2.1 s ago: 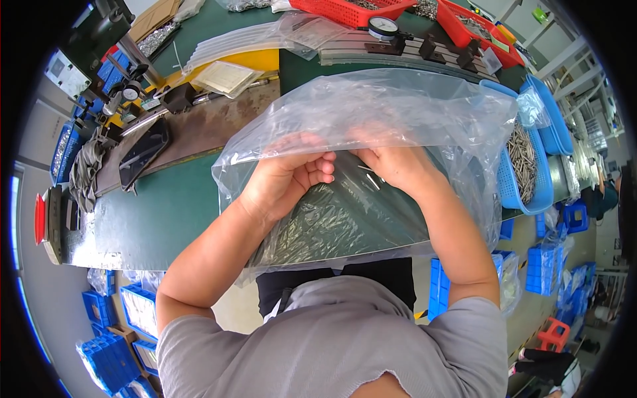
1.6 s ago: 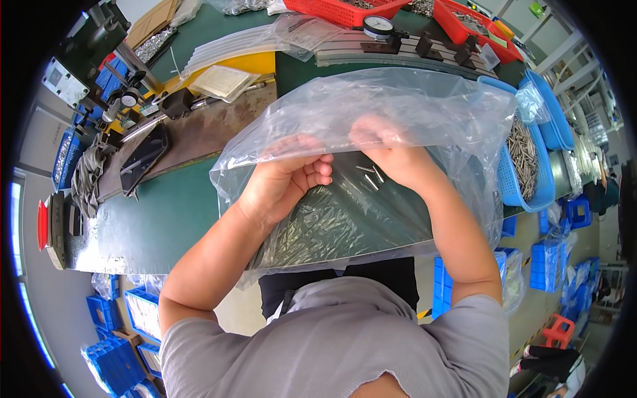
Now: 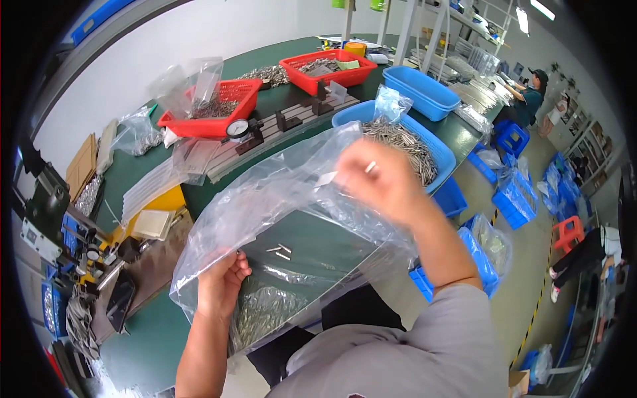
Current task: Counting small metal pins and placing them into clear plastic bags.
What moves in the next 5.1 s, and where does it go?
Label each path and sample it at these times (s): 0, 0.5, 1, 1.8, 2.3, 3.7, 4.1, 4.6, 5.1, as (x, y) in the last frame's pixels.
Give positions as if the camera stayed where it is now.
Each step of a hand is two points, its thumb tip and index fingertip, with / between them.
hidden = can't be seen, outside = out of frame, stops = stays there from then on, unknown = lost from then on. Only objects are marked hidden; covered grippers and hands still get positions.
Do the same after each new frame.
large clear plastic bag: (289, 229) (289, 229) (289, 229) (288, 217) (282, 219) (276, 237) stops
small metal ring gauge: (240, 254) (240, 246) (240, 238) (240, 244) (242, 244) (224, 237) (222, 237) (225, 235) (229, 238)
pile of metal pins: hidden hidden (252, 223) (252, 223) (252, 223) (265, 248) stops
left hand: (232, 252)/(236, 249) (233, 246)/(237, 243) (232, 239)/(240, 238) (233, 245)/(235, 244) (236, 246)/(239, 246) (217, 239)/(220, 234) (215, 238)/(218, 234) (218, 237)/(221, 233) (226, 240)/(227, 238)
right hand: (343, 180)/(346, 174) (403, 126)/(400, 117) (288, 193)/(283, 187) (246, 190)/(253, 180) (257, 171)/(258, 165) (248, 223)/(244, 219) (250, 215)/(242, 210) (256, 204)/(250, 202) (254, 217)/(252, 216)

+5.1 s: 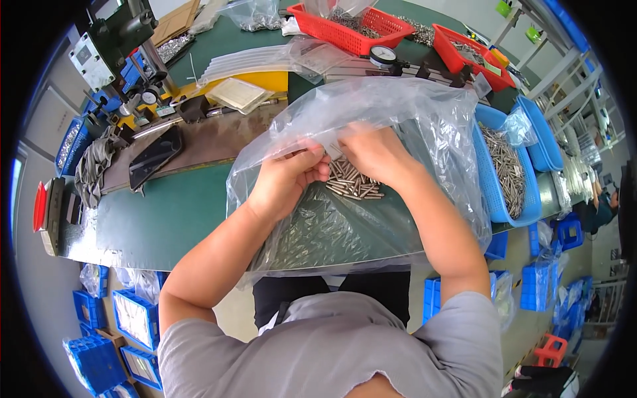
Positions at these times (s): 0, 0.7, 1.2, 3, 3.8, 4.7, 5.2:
small metal ring gauge: (323, 149) (324, 156) (326, 159) (324, 155) (323, 156) (307, 154) (309, 153)
left hand: (319, 150)/(321, 149) (315, 155)/(321, 153) (317, 157)/(324, 155) (315, 155)/(321, 152) (313, 153)/(321, 153) (300, 151)/(307, 147) (302, 148)/(307, 148)
right hand: (351, 144)/(350, 142) (341, 152)/(336, 145) (338, 154)/(336, 151) (343, 143)/(339, 138) (338, 150)/(334, 145) (333, 160)/(333, 153) (333, 153)/(335, 147)

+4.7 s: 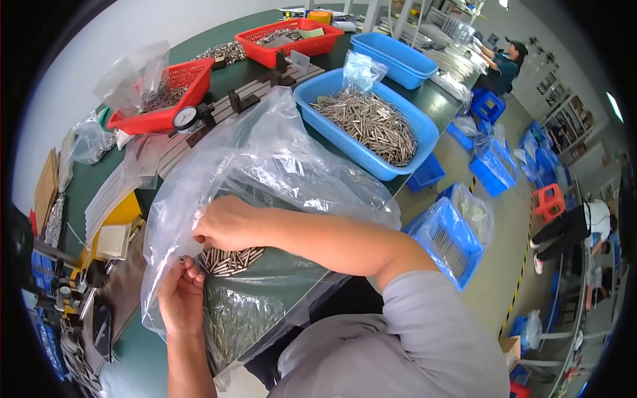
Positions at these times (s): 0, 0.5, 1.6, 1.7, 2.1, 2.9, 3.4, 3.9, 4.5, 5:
small metal ring gauge: (182, 261) (182, 261) hidden hidden hidden (195, 257) stops
left hand: (175, 264)/(178, 256) (173, 261)/(178, 258) (191, 264)/(197, 261) (191, 265)/(197, 261) (188, 264)/(193, 257) stops
right hand: (208, 244)/(204, 239) (203, 240)/(202, 233) (191, 263)/(198, 256) (190, 261)/(200, 256) (191, 257)/(196, 258) (219, 232)/(216, 227) (195, 232)/(196, 234) (193, 241)/(191, 238) (196, 239)/(194, 236) (215, 209)/(216, 203)

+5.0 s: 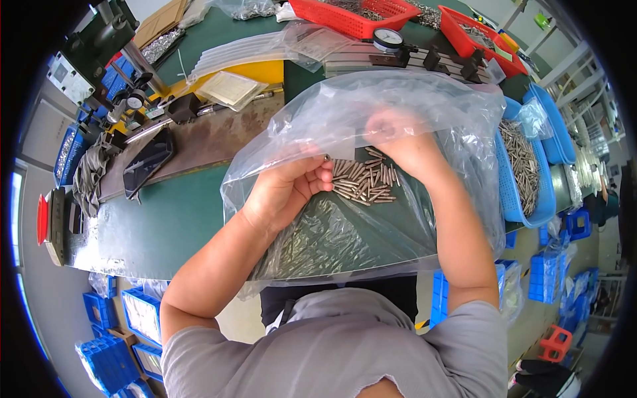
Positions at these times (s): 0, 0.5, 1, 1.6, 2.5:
right hand: (373, 131)/(375, 127) (380, 145)/(380, 135) (351, 160)/(351, 152) (343, 150)/(344, 149) (366, 147)/(372, 144)

